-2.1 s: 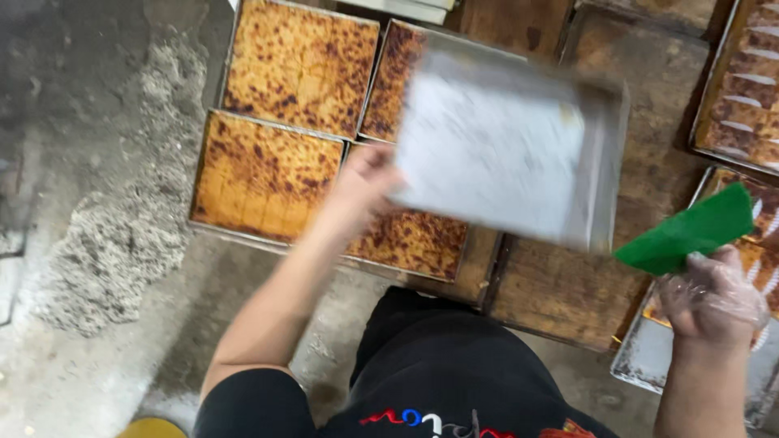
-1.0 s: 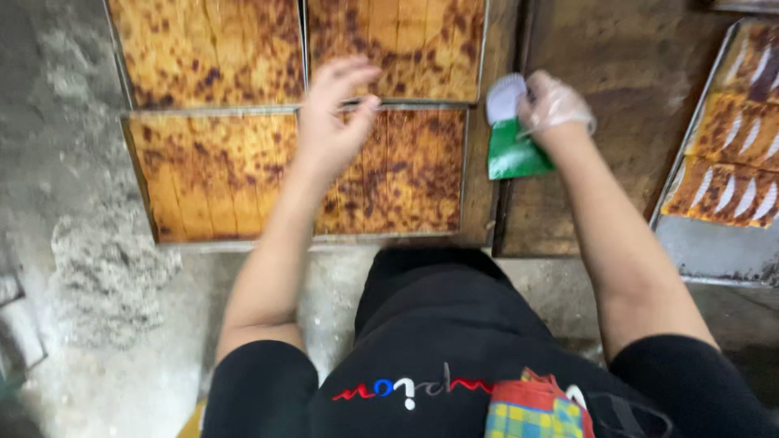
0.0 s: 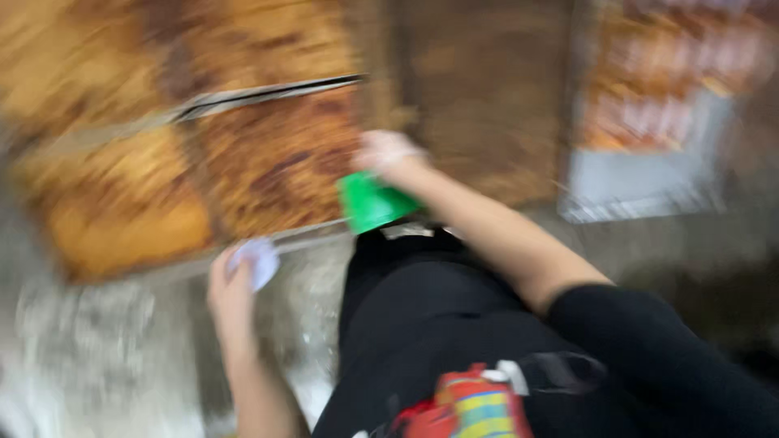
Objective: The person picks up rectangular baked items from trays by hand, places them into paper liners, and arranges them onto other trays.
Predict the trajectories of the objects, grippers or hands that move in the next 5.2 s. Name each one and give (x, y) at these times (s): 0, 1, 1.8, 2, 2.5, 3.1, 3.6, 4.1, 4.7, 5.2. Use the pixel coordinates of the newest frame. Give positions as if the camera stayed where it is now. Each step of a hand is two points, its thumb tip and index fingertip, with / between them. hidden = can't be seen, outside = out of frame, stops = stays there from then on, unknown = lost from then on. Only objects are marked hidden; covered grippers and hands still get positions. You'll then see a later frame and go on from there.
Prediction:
green plastic scraper: (375, 202) (503, 104) (499, 94) (492, 82) (497, 92) (501, 96) (498, 93) (495, 91) (492, 89) (498, 87)
stack of white paper liners: (254, 263) (299, 192) (297, 173) (295, 171) (293, 171) (290, 171) (287, 168) (284, 167) (292, 167) (283, 177)
square pan of browned cake: (280, 164) (402, 132) stops
left hand: (248, 259)/(241, 249) (291, 187)/(290, 188) (277, 165)/(274, 154) (277, 164)/(270, 157) (277, 172)/(269, 158) (275, 177)/(272, 167) (272, 179)/(269, 170) (269, 183)/(263, 162) (269, 178)/(266, 168) (262, 188)/(259, 178)
right hand: (357, 157)/(368, 141) (501, 103)/(514, 91) (499, 82)/(507, 81) (491, 87)/(505, 87) (497, 83)/(504, 72) (497, 88)/(506, 85) (492, 76)/(502, 66) (489, 75)/(502, 63) (482, 77)/(511, 52) (300, 174)/(270, 141)

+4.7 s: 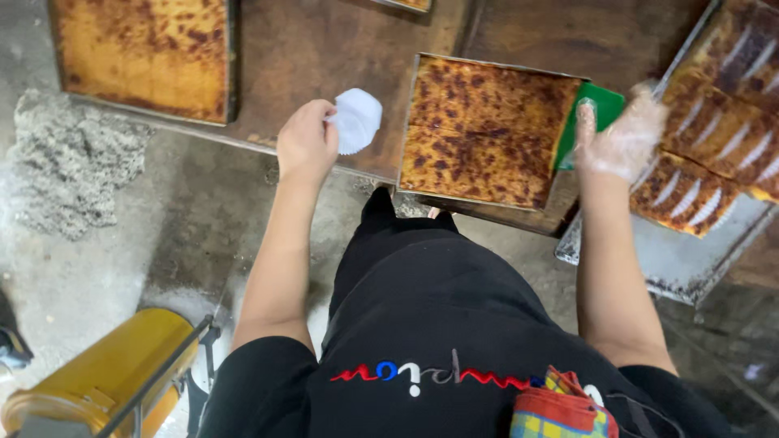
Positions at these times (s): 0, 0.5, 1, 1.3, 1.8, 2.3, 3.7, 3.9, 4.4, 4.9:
green plastic scraper: (587, 124) (594, 124) (594, 124) (594, 124) (594, 124) (591, 125) (581, 132) (580, 133) (598, 92) (593, 109)
stack of white paper liners: (354, 120) (339, 128) (347, 137) (349, 133) (365, 121) stops
white paper liner: hidden hidden hidden hidden (360, 152) (365, 153) (425, 155) (426, 158) (421, 163) (419, 162)
left hand: (330, 122)/(331, 111) (321, 129)/(322, 118) (339, 132)/(339, 127) (338, 130)/(338, 122) (354, 133)/(357, 127) (361, 137)/(362, 131) (429, 142)/(425, 133) (430, 144)/(426, 135) (422, 148)/(419, 139) (420, 147)/(418, 139)
right hand: (579, 108)/(618, 95) (367, 131)/(353, 85) (359, 114)/(370, 112) (360, 113)/(371, 99) (551, 106)/(582, 93) (596, 110)/(611, 112) (581, 116)/(607, 107) (575, 116)/(596, 113) (570, 108)/(599, 91) (539, 96)/(565, 105)

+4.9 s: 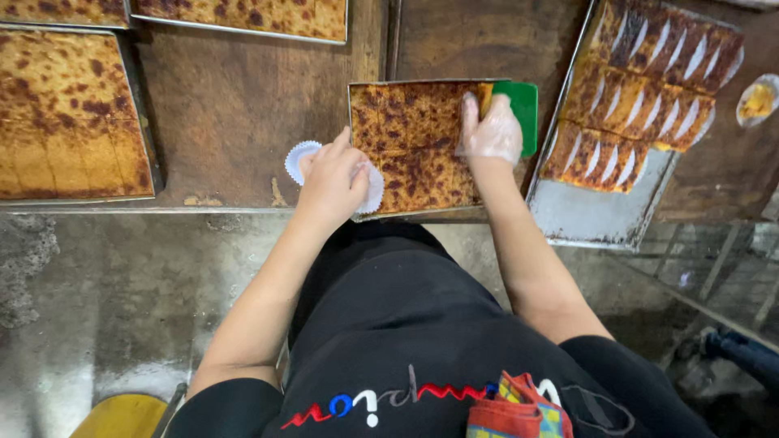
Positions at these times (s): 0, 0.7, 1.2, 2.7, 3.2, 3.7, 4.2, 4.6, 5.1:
stack of white paper liners: (304, 162) (304, 162) (304, 162) (304, 162) (304, 162) (304, 162) (304, 162) (304, 162) (325, 151)
white paper liner: (368, 187) (356, 179) (353, 165) (531, 194) (600, 210) (631, 165) (615, 168) (657, 171) (657, 171)
rectangular cake slice: (481, 112) (486, 104) (501, 113) (525, 170) (567, 207) (610, 164) (592, 164) (652, 168) (652, 168)
left hand: (365, 172)/(362, 165) (354, 160)/(354, 156) (350, 145)/(352, 140) (521, 168)/(537, 155) (588, 185)/(601, 168) (640, 193)/(632, 148) (372, 206)/(366, 187) (330, 179)/(320, 159) (328, 169)/(323, 169)
right hand: (468, 100)/(493, 104) (479, 84)/(504, 82) (508, 79)/(505, 94) (564, 177)/(586, 146) (639, 201)/(645, 176) (623, 184)/(631, 168) (602, 197)/(644, 154) (533, 149)/(560, 111) (509, 143)/(518, 134)

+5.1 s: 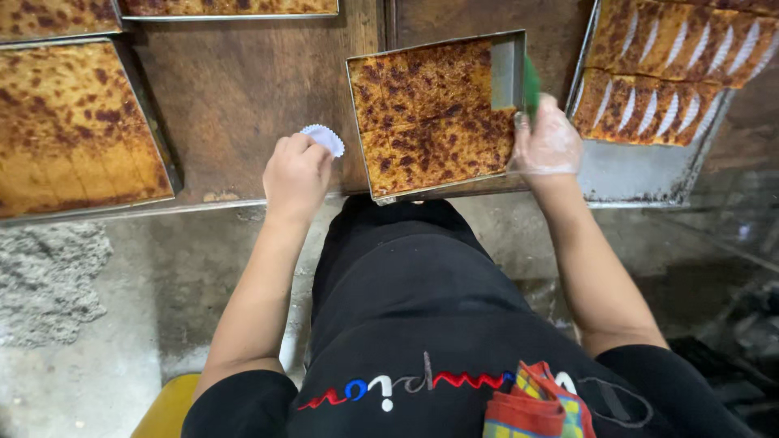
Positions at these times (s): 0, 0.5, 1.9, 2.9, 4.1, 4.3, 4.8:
green plastic scraper: (531, 88) (515, 101) (524, 146) (506, 131) stops
white paper liner: hidden (300, 115) (365, 160) (365, 159) (509, 196) (516, 196) (251, 250)
rectangular cake slice: (502, 140) (502, 140) (490, 160) (490, 147) (537, 151) (535, 150) (526, 158)
left hand: (329, 160)/(323, 160) (319, 143)/(311, 145) (350, 152)/(349, 140) (359, 159)/(361, 151) (514, 165)/(495, 155) (507, 161)/(496, 156) (231, 229)/(204, 210)
right hand: (524, 116)/(535, 105) (512, 122)/(528, 125) (513, 142)/(527, 130) (479, 142)/(496, 130) (567, 146)/(537, 118) (563, 140)/(535, 115) (563, 126)/(522, 120)

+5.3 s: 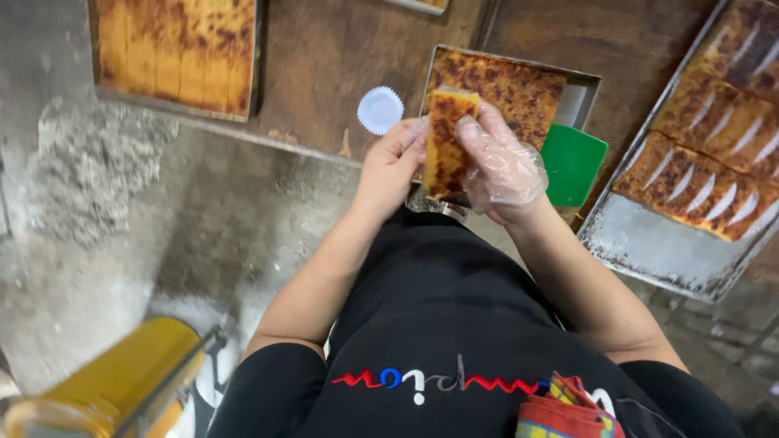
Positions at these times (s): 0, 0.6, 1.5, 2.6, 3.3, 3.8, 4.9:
green plastic scraper: (572, 164) (572, 164) (572, 164) (572, 164) (561, 139) (575, 128) (564, 110)
stack of white paper liners: (380, 109) (380, 109) (380, 109) (380, 109) (380, 109) (367, 101) (359, 106)
white paper liner: (420, 152) (550, 163) (649, 229) (708, 196) (771, 224) stops
rectangular cake slice: (449, 144) (572, 173) (645, 225) (705, 192) (762, 219) stops
left hand: (430, 136)/(436, 125) (585, 140)/(612, 137) (725, 211)/(729, 208) (526, 183)/(539, 192) (311, 166)/(306, 152) (368, 130)/(359, 129) (435, 95)/(420, 58)
right hand: (470, 127)/(452, 98) (641, 165)/(662, 130) outside (713, 223)/(757, 191) (574, 135)/(593, 128) (594, 118)/(616, 109) (588, 87)/(606, 91)

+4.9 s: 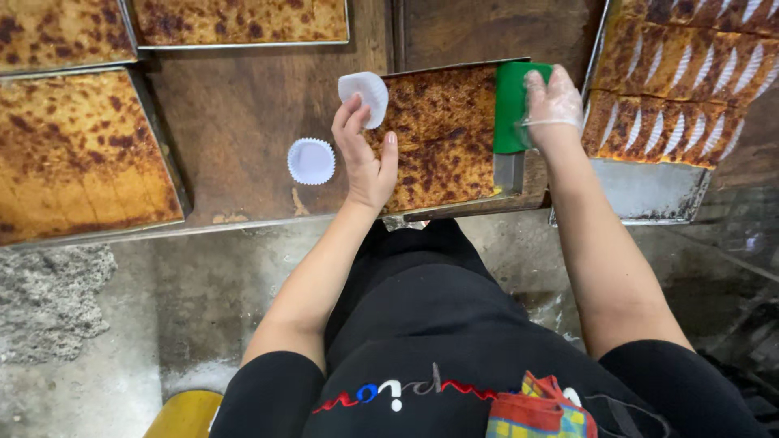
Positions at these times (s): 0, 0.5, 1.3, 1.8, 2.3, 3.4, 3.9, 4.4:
green plastic scraper: (519, 107) (516, 109) (519, 114) (514, 111) (510, 108) (509, 107) (510, 80) (510, 80)
white paper liner: (364, 99) (366, 98) (367, 93) (374, 96) (374, 98) (371, 99) (380, 118) (355, 176)
left hand: (388, 135)/(363, 107) (392, 135)/(369, 106) (392, 137)/(366, 108) (400, 144)/(375, 111) (406, 145)/(377, 110) (404, 143)/(375, 110) (377, 137)/(378, 124) (355, 178)/(351, 166)
right hand: (534, 73)/(552, 70) (526, 85)/(531, 91) (534, 89)/(552, 88) (518, 84)/(531, 84) (506, 74)/(524, 70) (513, 90)/(515, 68) (481, 88)/(490, 104) (500, 71)/(483, 87)

